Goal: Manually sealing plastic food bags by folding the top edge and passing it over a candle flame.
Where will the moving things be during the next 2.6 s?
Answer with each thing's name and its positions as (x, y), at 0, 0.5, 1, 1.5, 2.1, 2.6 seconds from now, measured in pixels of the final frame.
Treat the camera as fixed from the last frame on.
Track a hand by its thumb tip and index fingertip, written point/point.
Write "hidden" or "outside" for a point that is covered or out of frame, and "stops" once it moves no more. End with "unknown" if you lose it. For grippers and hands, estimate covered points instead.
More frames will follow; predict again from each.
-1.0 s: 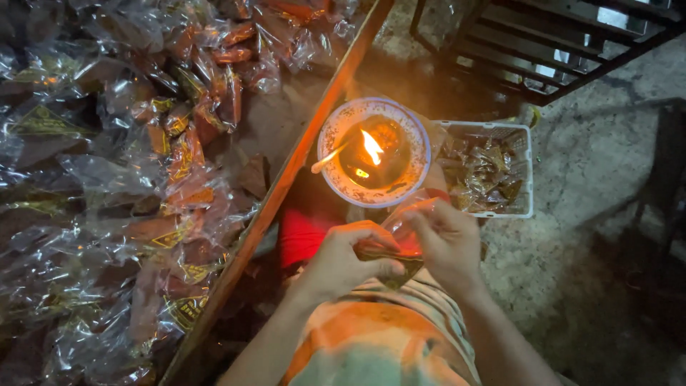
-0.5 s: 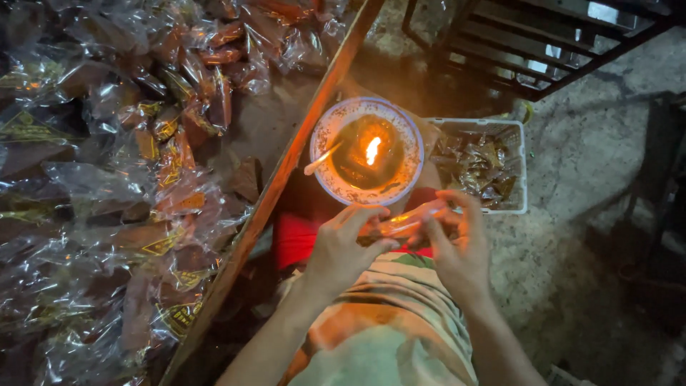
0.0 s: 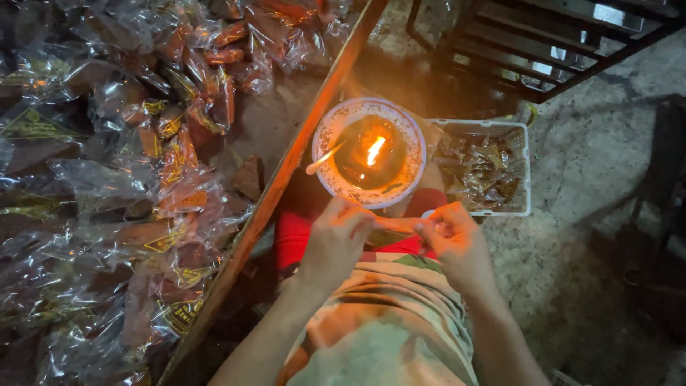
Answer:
clear plastic bag of brown food: (394, 228) (396, 222) (372, 201) (391, 220) (414, 240) hidden
left hand: (375, 223)/(371, 225) (395, 226)/(392, 209) (379, 188)/(365, 206) (407, 225)/(398, 218) (375, 245)/(394, 192) (185, 74)/(177, 74)
right hand: (413, 224)/(422, 232) (407, 220)/(430, 229) (433, 215)/(445, 221) (394, 200)/(397, 208) (413, 230)/(414, 236) (471, 223)/(468, 221)

